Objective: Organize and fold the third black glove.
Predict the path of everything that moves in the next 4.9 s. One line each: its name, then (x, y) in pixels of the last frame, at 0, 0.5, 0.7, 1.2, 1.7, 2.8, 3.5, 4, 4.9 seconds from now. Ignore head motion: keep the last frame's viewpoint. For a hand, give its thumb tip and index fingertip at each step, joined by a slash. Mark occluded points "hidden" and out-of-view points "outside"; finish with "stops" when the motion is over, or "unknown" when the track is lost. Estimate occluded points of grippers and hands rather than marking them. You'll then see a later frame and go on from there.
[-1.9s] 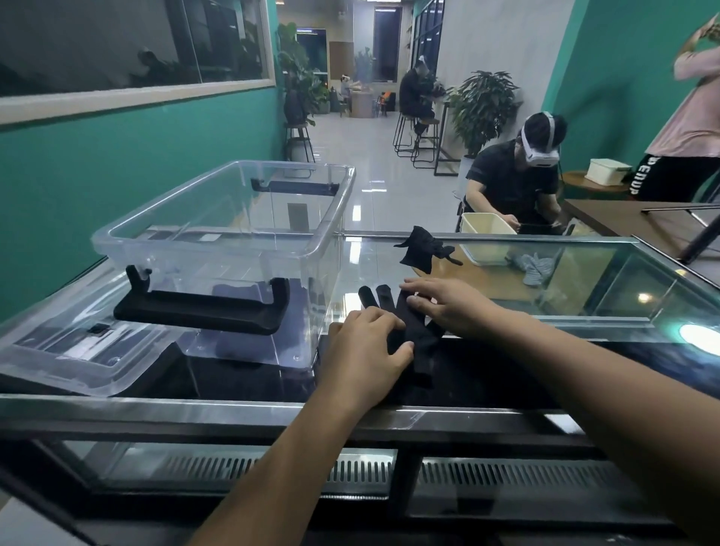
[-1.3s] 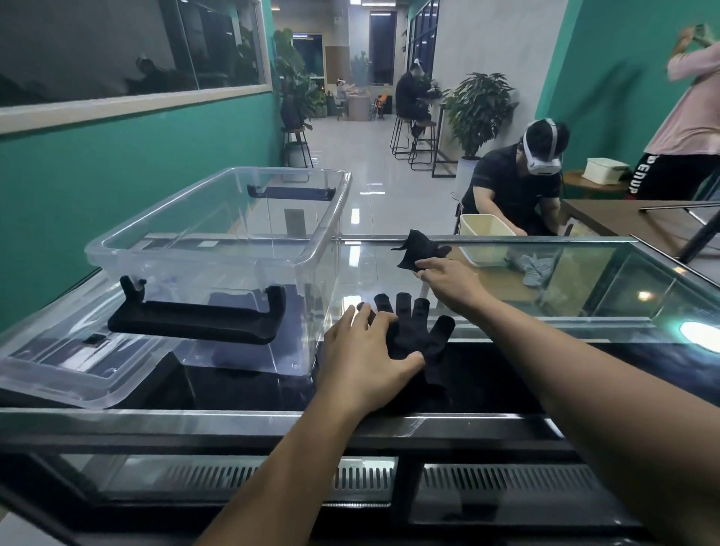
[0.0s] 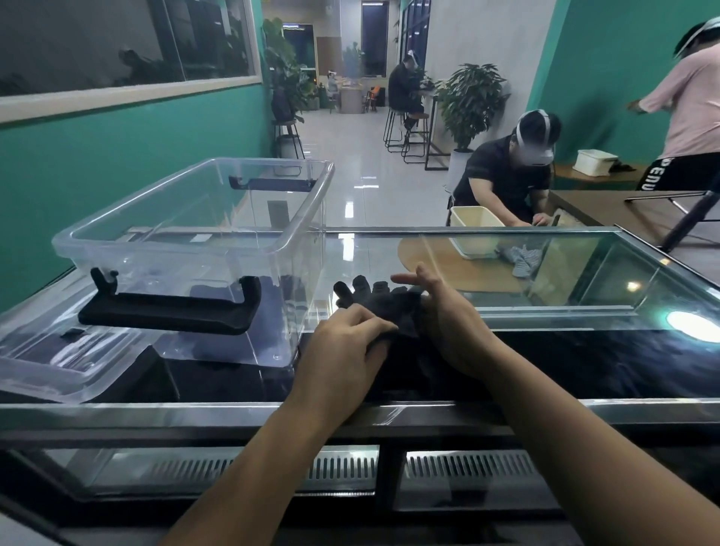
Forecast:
black glove: (391, 315) (388, 319) (390, 321) (391, 324) (397, 331) (385, 337) (382, 339) (387, 333) (388, 339)
left hand: (386, 335)/(395, 323) (390, 350)/(398, 343) (395, 360)/(402, 354) (408, 353)/(406, 357) (404, 360)/(394, 324) (411, 393)/(401, 367) (391, 355)/(386, 334) (378, 341)/(372, 334) (374, 333)/(372, 336)
right hand: (418, 262)/(390, 277) (419, 273)/(401, 294) (418, 273)/(405, 297) (415, 279)/(405, 295) (421, 291)/(409, 279) (414, 353)/(404, 355) (401, 352)/(399, 335) (402, 345)/(406, 324) (407, 338)/(406, 326)

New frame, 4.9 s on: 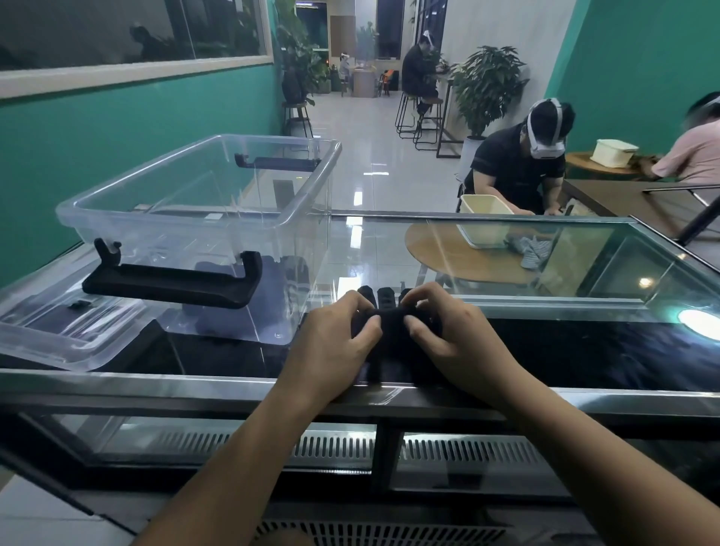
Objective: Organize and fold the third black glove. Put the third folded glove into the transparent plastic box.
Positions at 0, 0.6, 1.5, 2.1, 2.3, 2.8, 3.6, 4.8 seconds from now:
black glove: (389, 321) (386, 322) (391, 327) (392, 329) (390, 329) (402, 309) (245, 146) hidden
transparent plastic lid: (66, 314) (66, 314) (66, 314) (66, 314) (66, 314) (66, 314) (66, 314) (53, 279)
left hand: (376, 314)/(374, 317) (367, 315)/(366, 314) (375, 311)/(371, 305) (380, 329)/(379, 317) (372, 342)/(380, 319) (375, 311)/(393, 292) (214, 136)/(228, 119) (45, 287)/(46, 282)
right hand: (408, 321)/(408, 309) (413, 326)/(406, 316) (410, 316)/(410, 306) (409, 321)/(408, 318) (399, 342)/(397, 315) (410, 327)/(405, 301) (265, 143)/(263, 125) (58, 195)/(110, 209)

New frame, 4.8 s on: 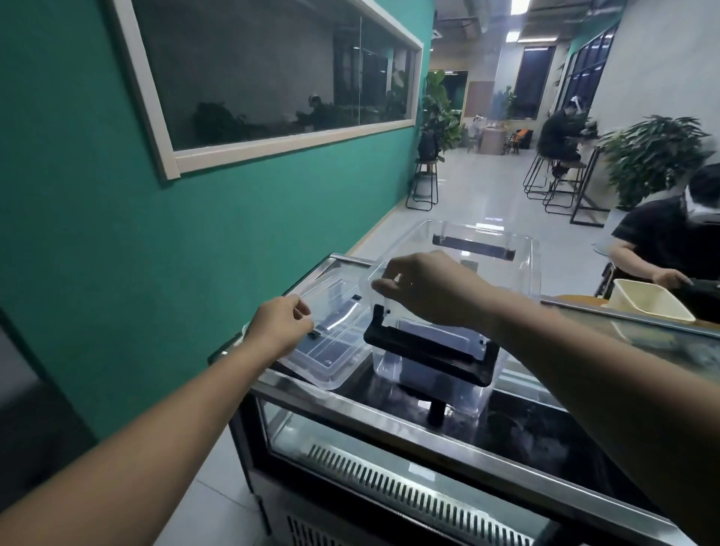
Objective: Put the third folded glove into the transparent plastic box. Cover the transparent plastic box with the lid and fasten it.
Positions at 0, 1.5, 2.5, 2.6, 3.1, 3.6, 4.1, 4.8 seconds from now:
transparent plastic lid: (331, 322) (293, 273) (449, 226) (455, 228) (449, 240) (454, 258) (456, 264) (417, 259)
transparent plastic box with black latches: (446, 330) (446, 330) (446, 330) (446, 330) (446, 330) (446, 330) (446, 333) (405, 331)
left hand: (308, 320)/(307, 315) (225, 224)/(225, 228) (467, 258)/(456, 218) (452, 251)/(435, 223) (371, 243)/(368, 256) (376, 254)/(376, 266) (378, 262)/(381, 268) (306, 294)/(313, 305)
right hand: (374, 278)/(388, 286) (376, 279)/(390, 302) (450, 210)/(452, 215) (471, 216)/(472, 221) (515, 235)/(524, 247) (514, 255)/(536, 242) (526, 260)/(541, 246) (432, 283)/(421, 303)

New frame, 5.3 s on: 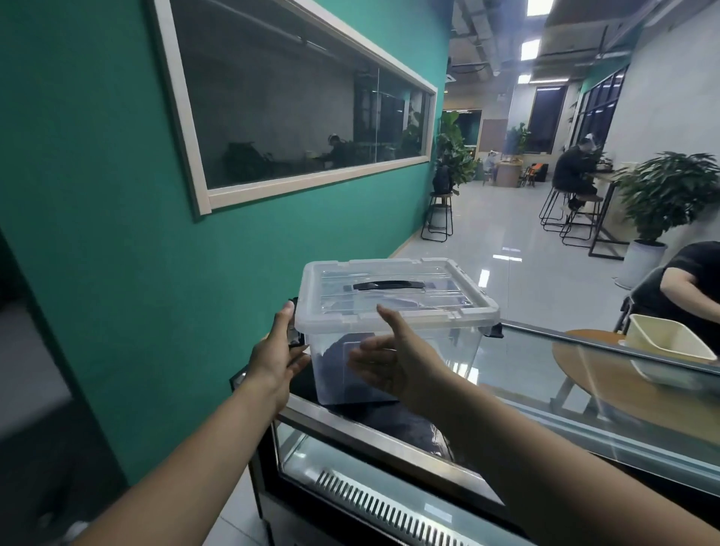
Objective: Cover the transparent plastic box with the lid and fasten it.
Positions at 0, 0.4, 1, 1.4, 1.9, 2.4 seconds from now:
left hand: (294, 305)/(307, 316) (295, 302)/(305, 313) (283, 285)/(293, 301) (309, 298)/(283, 284) (319, 298)/(301, 280) (324, 294)/(325, 280)
right hand: (376, 310)/(363, 348) (525, 305)/(494, 351) (509, 279)/(491, 298) (464, 293)/(467, 296) (479, 292)/(478, 296) (476, 289)/(482, 295)

